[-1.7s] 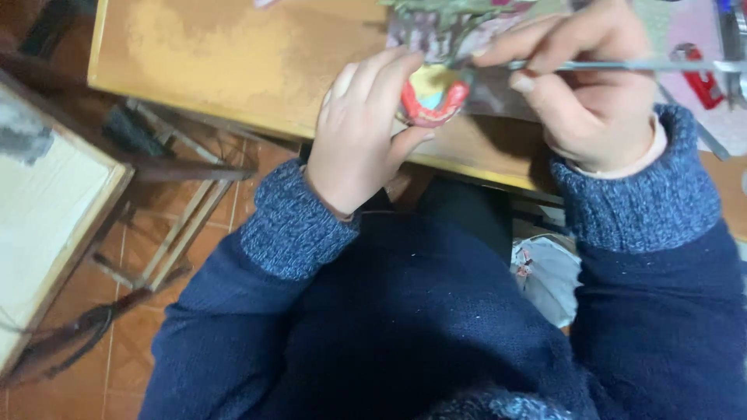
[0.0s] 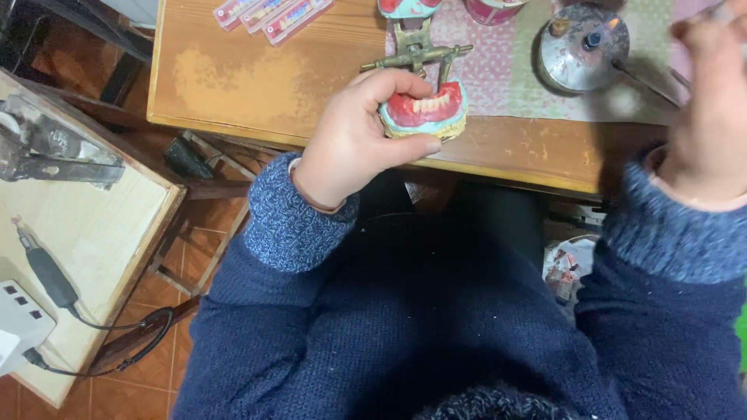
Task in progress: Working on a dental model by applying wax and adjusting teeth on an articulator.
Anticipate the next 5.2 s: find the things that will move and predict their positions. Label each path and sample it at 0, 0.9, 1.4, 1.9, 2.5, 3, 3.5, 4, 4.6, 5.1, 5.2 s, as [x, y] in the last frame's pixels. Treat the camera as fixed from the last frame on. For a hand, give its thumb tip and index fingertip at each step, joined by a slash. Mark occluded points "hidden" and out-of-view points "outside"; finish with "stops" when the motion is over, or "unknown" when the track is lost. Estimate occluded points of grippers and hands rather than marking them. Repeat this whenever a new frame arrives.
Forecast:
double-ended metal wax spatula: hidden [524, 188] [527, 189] [527, 192] [523, 187] [520, 188] [519, 191] [516, 191] [501, 138] [494, 138] [493, 137]
left hand: [431, 145]/[425, 92] [446, 161]/[426, 101] [445, 157]/[426, 102] [444, 152]/[423, 104] [449, 151]/[424, 102] [450, 153]/[423, 101] [448, 156]/[423, 104] [448, 161]/[424, 105] [417, 113]/[417, 101] stops
right hand: [707, 62]/[719, 60] [456, 153]/[468, 142] [459, 151]/[476, 147] [460, 150]/[462, 143] [457, 148]/[454, 137] [453, 150]/[469, 143] [448, 155]/[465, 148] [446, 154]/[464, 146] [440, 138]/[479, 120] [429, 154]/[480, 131] [428, 154]/[479, 130]

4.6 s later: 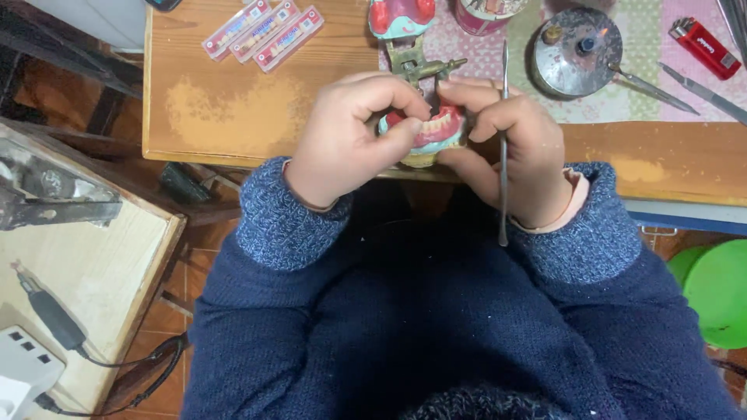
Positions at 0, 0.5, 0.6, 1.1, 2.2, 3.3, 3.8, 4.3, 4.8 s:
double-ended metal wax spatula: [504, 145] [496, 144] [496, 144] [512, 159] [498, 156] [493, 154] [489, 145] [491, 140] [544, 169]
left hand: [417, 126]/[417, 113] [419, 129]/[418, 116] [420, 129]/[418, 115] [414, 150]/[412, 109] [416, 120]/[409, 117] [411, 140]/[404, 119] [432, 172]/[410, 117] [430, 178]/[412, 113] [438, 178]/[426, 115]
right hand: [442, 148]/[481, 128] [431, 165]/[482, 139] [430, 164]/[481, 138] [441, 168]/[490, 153] [421, 175]/[480, 150] [417, 176]/[476, 152] [419, 171]/[474, 144] [423, 174]/[477, 139] [497, 149]/[479, 110]

